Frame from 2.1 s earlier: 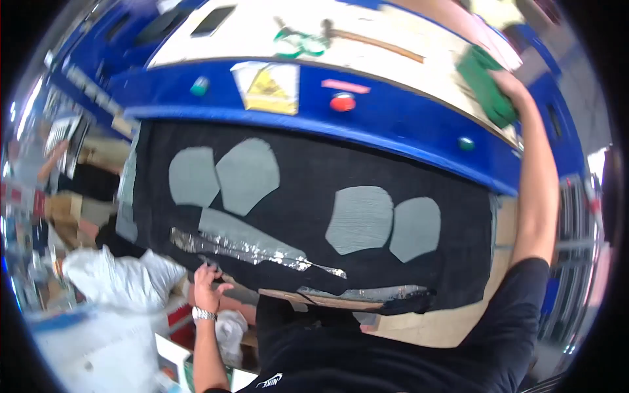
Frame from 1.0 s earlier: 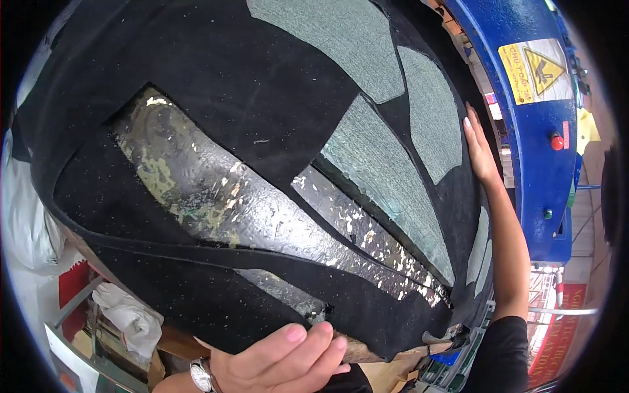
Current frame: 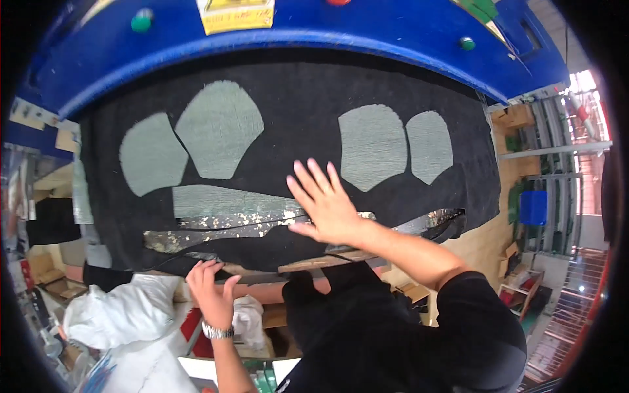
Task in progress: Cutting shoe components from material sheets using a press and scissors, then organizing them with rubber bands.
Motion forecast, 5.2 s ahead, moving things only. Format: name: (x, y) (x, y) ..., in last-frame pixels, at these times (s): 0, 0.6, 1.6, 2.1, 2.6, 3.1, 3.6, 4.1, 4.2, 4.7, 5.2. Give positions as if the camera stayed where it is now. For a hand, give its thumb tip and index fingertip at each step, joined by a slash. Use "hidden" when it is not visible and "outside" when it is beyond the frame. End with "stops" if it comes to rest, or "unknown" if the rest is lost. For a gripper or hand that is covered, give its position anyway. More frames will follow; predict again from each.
green-handled scissors: outside outside outside outside (480, 31) (429, 257) (349, 329) (373, 282) (377, 271) (380, 231) (383, 220)
black material sheet with cutouts: (293, 152) (293, 152) (293, 152) (293, 152) (293, 152) (293, 152) (293, 152) (293, 152) (293, 152) (327, 137) (307, 129)
left hand: (236, 279)/(220, 267) (230, 278)/(211, 266) (231, 270)/(218, 255) (188, 292)/(181, 282) (220, 299)/(214, 291) (281, 275)/(282, 269) (308, 253)/(312, 250) (363, 278)/(371, 249) (371, 262)/(380, 226) (383, 237)/(374, 209) (370, 236)/(358, 208)
right hand: (294, 227)/(292, 180) (411, 177)/(410, 174) (418, 128)/(420, 128) outside (446, 14)/(438, 9) (415, 261)/(420, 256) (343, 335)/(339, 340) (382, 288)/(362, 290) (385, 278)/(365, 281) (399, 237)/(373, 241) (395, 223)/(384, 229)

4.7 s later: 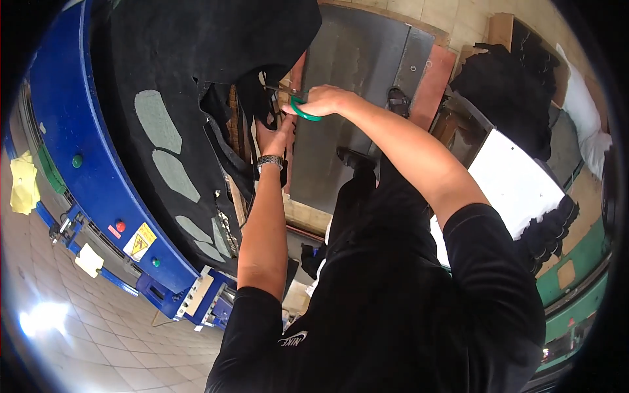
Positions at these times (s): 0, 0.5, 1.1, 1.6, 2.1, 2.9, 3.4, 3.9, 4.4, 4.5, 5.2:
green-handled scissors: (296, 102) (284, 93) (387, 124) (335, 165) (330, 165) (335, 111) (333, 107) (307, 176) (314, 155) (316, 148) (269, 70)
black material sheet with cutouts: (197, 157) (197, 163) (204, 170) (204, 188) (208, 176) (210, 164) (211, 166) (208, 181) (213, 171) (214, 170) (209, 181)
left hand: (293, 112)/(266, 106) (297, 117)/(274, 109) (316, 152)/(322, 142) (302, 208)/(312, 211) (313, 207)/(317, 216) (237, 170)/(226, 171) (219, 300)/(223, 296) (237, 308)/(234, 310) (241, 295)/(240, 294) (251, 284)/(249, 284) (254, 179)/(238, 166)
right hand: (280, 111)/(312, 107) (276, 97)/(299, 91) (384, 144)/(395, 133) (340, 189)/(344, 183) (325, 190)/(348, 173) (330, 128)/(340, 137) (329, 125)/(335, 130) (301, 195)/(320, 207) (299, 163)/(321, 182) (303, 151)/(320, 176) (264, 119)/(281, 97)

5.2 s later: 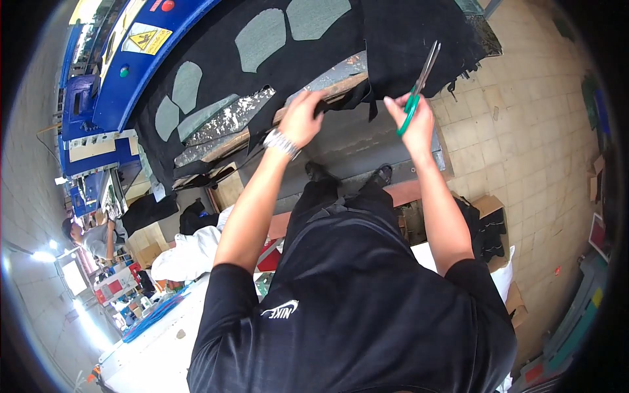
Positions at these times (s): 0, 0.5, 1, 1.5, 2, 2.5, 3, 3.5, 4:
green-handled scissors: (417, 91) (396, 69) (409, 57) (406, 43) (411, 164) (381, 144) (381, 163) (421, 118) (413, 207)
left hand: (321, 113)/(325, 94) (360, 89)/(360, 83) (386, 142)/(378, 116) (366, 152)/(361, 130) (367, 153)/(362, 136) (364, 159)/(364, 153) (341, 154)/(346, 159) (363, 198)/(354, 183) (347, 182)/(339, 179)
right hand: (386, 100)/(402, 105) (364, 82)/(385, 88) (396, 76)/(409, 74) (397, 67)/(408, 64) (407, 178)/(412, 179) (374, 154)/(401, 160) (371, 178)/(387, 184) (392, 132)/(408, 137) (402, 215)/(412, 210)

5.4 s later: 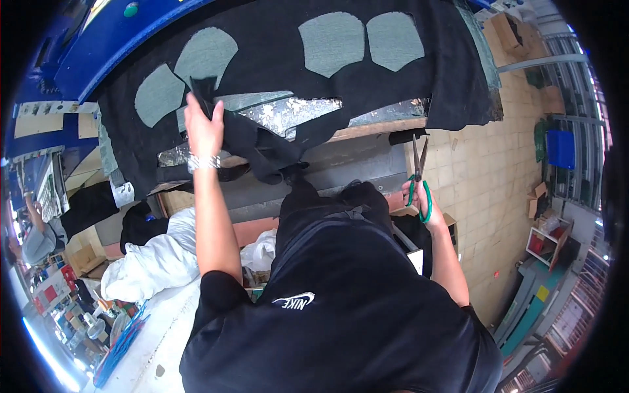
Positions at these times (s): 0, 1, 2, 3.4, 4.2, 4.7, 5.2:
green-handled scissors: (419, 177) (364, 135) (307, 111) (401, 57) (232, 134) (207, 139) (194, 151)
black material sheet with cutouts: (280, 74) (302, 85) (272, 64) (278, 73) (237, 75) (237, 74) (187, 78)
left hand: (219, 100)/(193, 91) (325, 139)/(307, 123) (195, 244)/(194, 245) (257, 158)/(241, 151) (197, 170)/(166, 191) (222, 189)/(223, 187) (205, 269)/(212, 269)
right hand: (420, 181)/(403, 189) (368, 134)/(378, 160) (306, 104)/(319, 137) (402, 54)/(399, 79) (223, 133)/(254, 146) (205, 151)/(225, 136) (189, 161)/(216, 148)

